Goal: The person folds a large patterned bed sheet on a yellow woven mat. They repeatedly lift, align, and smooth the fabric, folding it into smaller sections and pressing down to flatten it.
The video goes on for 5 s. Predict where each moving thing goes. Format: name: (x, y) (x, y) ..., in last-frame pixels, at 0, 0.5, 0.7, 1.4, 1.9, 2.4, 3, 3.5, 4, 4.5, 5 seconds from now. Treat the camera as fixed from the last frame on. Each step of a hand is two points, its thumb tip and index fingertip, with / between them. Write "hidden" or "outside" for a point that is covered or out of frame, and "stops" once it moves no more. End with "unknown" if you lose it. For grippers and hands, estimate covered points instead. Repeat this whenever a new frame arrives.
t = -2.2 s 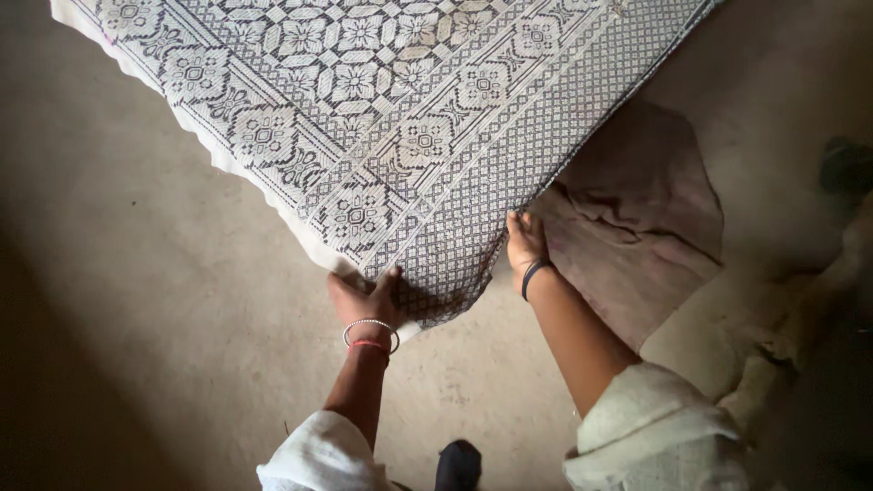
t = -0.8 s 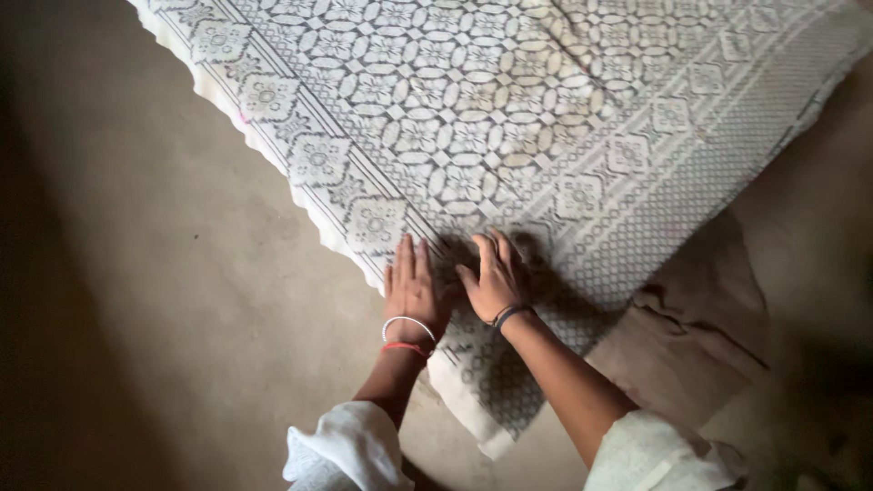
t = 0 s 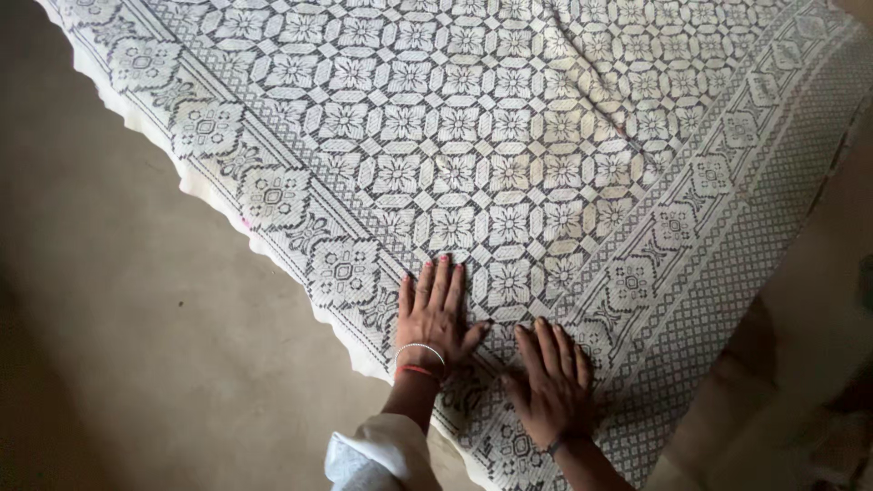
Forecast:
white and black patterned bed sheet: (477, 170) (474, 174) (461, 149) (437, 130) (410, 81) (364, 53) (379, 37) outside (360, 3) outside outside
left hand: (486, 322)/(455, 261) (460, 290)/(443, 262) (433, 224)/(419, 175) (346, 189)/(293, 152) (315, 122)/(290, 77) (254, 94)/(210, 45) (260, 63)/(242, 17) (209, 30)/outside (269, 19)/outside outside outside
right hand: (507, 371)/(523, 326) (475, 307)/(490, 278) (433, 250)/(439, 213) (456, 210)/(490, 178) (346, 145)/(365, 110) (394, 135)/(420, 108) (270, 52)/(288, 28) (327, 50)/(352, 24) (249, 14)/outside (309, 9)/outside outside

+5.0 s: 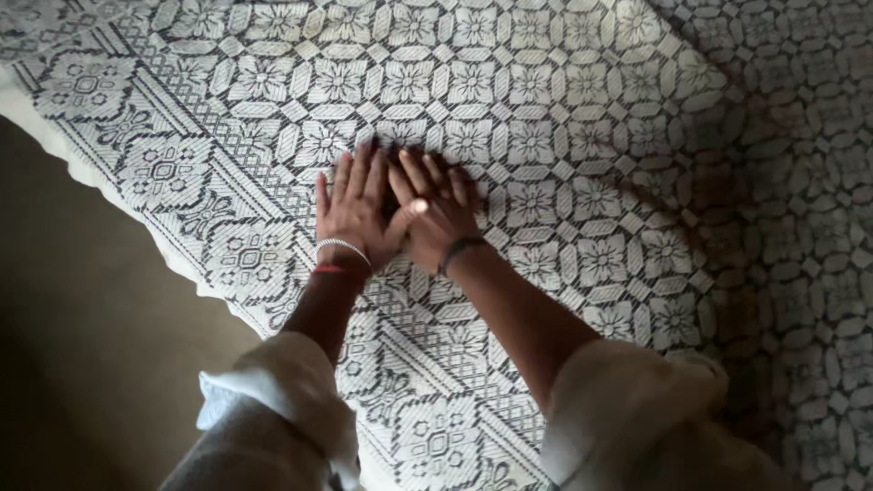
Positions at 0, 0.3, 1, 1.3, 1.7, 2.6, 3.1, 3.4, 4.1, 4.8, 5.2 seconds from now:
white and black patterned bed sheet: (525, 198) (531, 197) (512, 110) (498, 107) (473, 32) (523, 42) (501, 44) (504, 73) (585, 138) (545, 214) (551, 236)
left hand: (421, 202)/(376, 145) (331, 192)/(281, 136) (330, 190)/(284, 138) (338, 137)/(299, 81) (232, 93)/(182, 44) (377, 67)/(364, 15) (367, 56)/(349, 12) (419, 101)/(426, 67) (363, 154)/(367, 132) (325, 237)/(284, 195) (258, 295)/(243, 302)
right hand: (394, 234)/(393, 165) (415, 198)/(443, 148) (433, 190)/(461, 151) (355, 143)/(368, 95) (400, 113)/(424, 64) (456, 78)/(453, 60) (475, 121)/(503, 67) (486, 147)/(499, 128) (456, 182)/(475, 167) (380, 237)/(404, 200) (403, 230)/(397, 218)

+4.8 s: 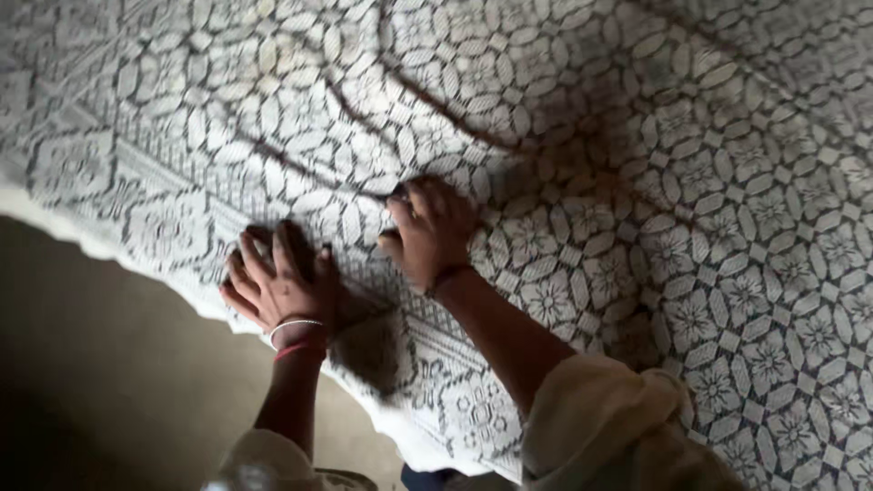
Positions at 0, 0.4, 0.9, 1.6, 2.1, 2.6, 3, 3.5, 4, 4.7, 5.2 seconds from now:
white and black patterned bed sheet: (525, 184) (536, 202) (546, 204) (562, 231) (558, 226) (511, 202) (529, 207) (622, 255) (735, 289) (687, 290) (542, 201)
left hand: (328, 254)/(280, 225) (280, 322)/(267, 331) (303, 378)/(316, 392) (362, 417)/(380, 406) (356, 370)/(307, 381) (395, 300)/(349, 273) (385, 300)/(361, 286) (470, 423)/(473, 404) (477, 457)/(479, 439) (529, 390)/(503, 340) (347, 306)/(258, 280)
right hand: (379, 243)/(392, 203) (398, 230)/(390, 221) (413, 309)/(423, 271) (439, 393)/(427, 336) (438, 372)/(424, 320) (402, 304)/(398, 264) (469, 350)/(482, 320) (523, 464)/(538, 426) (555, 484)/(555, 476) (540, 410)/(531, 375) (494, 263)/(517, 218)

